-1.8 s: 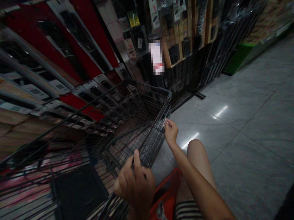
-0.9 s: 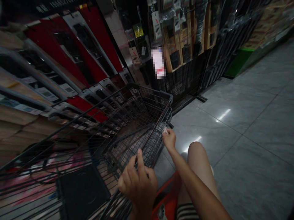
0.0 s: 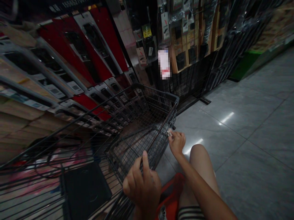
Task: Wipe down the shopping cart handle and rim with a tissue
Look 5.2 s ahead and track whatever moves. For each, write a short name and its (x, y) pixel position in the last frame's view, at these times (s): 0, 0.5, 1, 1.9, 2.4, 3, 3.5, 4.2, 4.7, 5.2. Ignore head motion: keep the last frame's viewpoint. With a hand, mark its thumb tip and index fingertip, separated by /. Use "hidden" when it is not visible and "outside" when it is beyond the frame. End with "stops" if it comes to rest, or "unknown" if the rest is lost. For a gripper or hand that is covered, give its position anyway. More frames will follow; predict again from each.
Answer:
white tissue: (170, 133) (166, 140) (166, 138) (162, 140) (162, 139) (164, 143) (160, 144) (160, 144) (157, 150) (156, 151)
left hand: (147, 169)/(144, 153) (147, 171)/(144, 155) (147, 169)/(144, 154) (146, 165)/(143, 148) (145, 164)/(143, 147) (150, 183)/(156, 169) (151, 177)/(148, 161) (149, 174)/(148, 159) stops
right hand: (171, 136)/(169, 133) (165, 137)/(166, 136) (165, 139)/(163, 136) (161, 140)/(160, 137) (161, 140)/(159, 138) (164, 144)/(162, 142) (159, 145)/(157, 142) (160, 145)/(157, 142) (159, 149)/(156, 148) (155, 154)/(154, 147)

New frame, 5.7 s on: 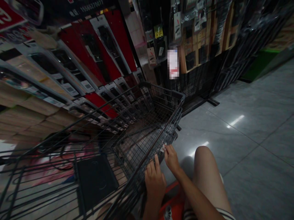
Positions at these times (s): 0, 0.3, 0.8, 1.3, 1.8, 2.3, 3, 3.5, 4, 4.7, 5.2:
white tissue: (164, 147) (164, 148) (161, 154) (162, 153) (163, 157) (159, 160) (157, 161) (159, 159) (151, 165) (154, 163) (152, 167)
left hand: (156, 172)/(156, 156) (156, 172)/(156, 156) (157, 172)/(157, 157) (157, 171)/(156, 156) (157, 169)/(156, 155) (156, 186)/(154, 173) (151, 182)/(151, 168) (151, 176)/(152, 162) (151, 196)/(148, 182) (145, 190)/(142, 175) (146, 188)/(143, 174)
right hand: (166, 149)/(161, 146) (168, 150)/(164, 148) (160, 154)/(158, 153) (162, 153)/(160, 154) (164, 157)/(162, 158) (159, 161)/(158, 161) (159, 159)/(155, 160) (161, 158)/(158, 159) (152, 164)/(150, 165) (157, 161)/(154, 165) (155, 163)/(152, 164)

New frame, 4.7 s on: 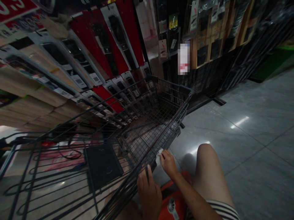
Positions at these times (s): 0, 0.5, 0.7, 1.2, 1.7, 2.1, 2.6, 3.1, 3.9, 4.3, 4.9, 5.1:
white tissue: (159, 156) (157, 160) (153, 161) (155, 161) (157, 158) (164, 160) (161, 156) (160, 158) (166, 150) stops
left hand: (151, 181)/(149, 166) (151, 179)/(150, 165) (151, 179)/(150, 165) (151, 179)/(148, 165) (151, 178)/(148, 163) (151, 178)/(149, 162) (151, 178)/(148, 162) (152, 177)/(149, 162) (153, 175)/(149, 161) (153, 175)/(149, 161) (153, 177)/(150, 162) (153, 178)/(150, 163)
right hand: (162, 155)/(159, 158) (160, 157)/(158, 158) (154, 160)/(151, 161) (157, 157)/(155, 161) (159, 157)/(156, 159) (167, 157)/(165, 158) (163, 155)/(161, 158) (161, 155)/(159, 156) (169, 148)/(170, 149) (164, 153)/(163, 147) (165, 150)/(161, 151) (166, 150)/(163, 153)

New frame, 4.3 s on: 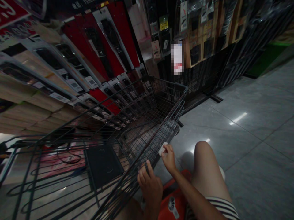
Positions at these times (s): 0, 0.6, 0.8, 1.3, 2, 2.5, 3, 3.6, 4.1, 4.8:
white tissue: (163, 149) (163, 148) (163, 148) (165, 147) (165, 147) (168, 144) (168, 144) (172, 147) (171, 142) (176, 141)
right hand: (162, 153)/(161, 147) (163, 149)/(159, 151) (164, 150)/(161, 152) (166, 149)/(162, 146) (167, 147)/(163, 148) (168, 144)/(167, 143) (168, 144)/(167, 146) (170, 144)/(171, 146) (169, 140)/(170, 142) (175, 140)/(177, 140)

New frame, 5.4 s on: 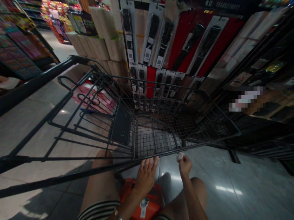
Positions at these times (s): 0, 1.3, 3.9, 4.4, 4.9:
white tissue: (180, 156) (155, 161) hidden (134, 148) (123, 132)
left hand: (153, 169)/(158, 157) (155, 195)/(162, 181) unknown
right hand: (181, 156)/(181, 157) (166, 169)/(156, 160) unknown

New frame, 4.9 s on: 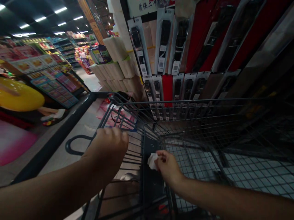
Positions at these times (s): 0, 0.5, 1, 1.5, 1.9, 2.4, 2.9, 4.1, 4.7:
white tissue: (153, 161) (143, 155) (147, 143) (146, 147) (149, 135) (147, 136) (147, 125) (144, 128) (160, 139)
left hand: (121, 142)/(122, 137) (123, 145)/(124, 131) (123, 145)/(124, 130) (125, 148)/(125, 131) (127, 146)/(126, 131) (125, 145)/(130, 130) (126, 143)/(130, 128) (130, 142)/(128, 127) (128, 141)/(128, 126)
right hand: (156, 157)/(154, 153) (146, 158)/(142, 153) (148, 146)/(146, 143) (148, 149)/(140, 145) (152, 137)/(145, 133) (150, 138)/(143, 133) (150, 129)/(144, 124) (149, 131)/(141, 126) (165, 141)/(159, 140)

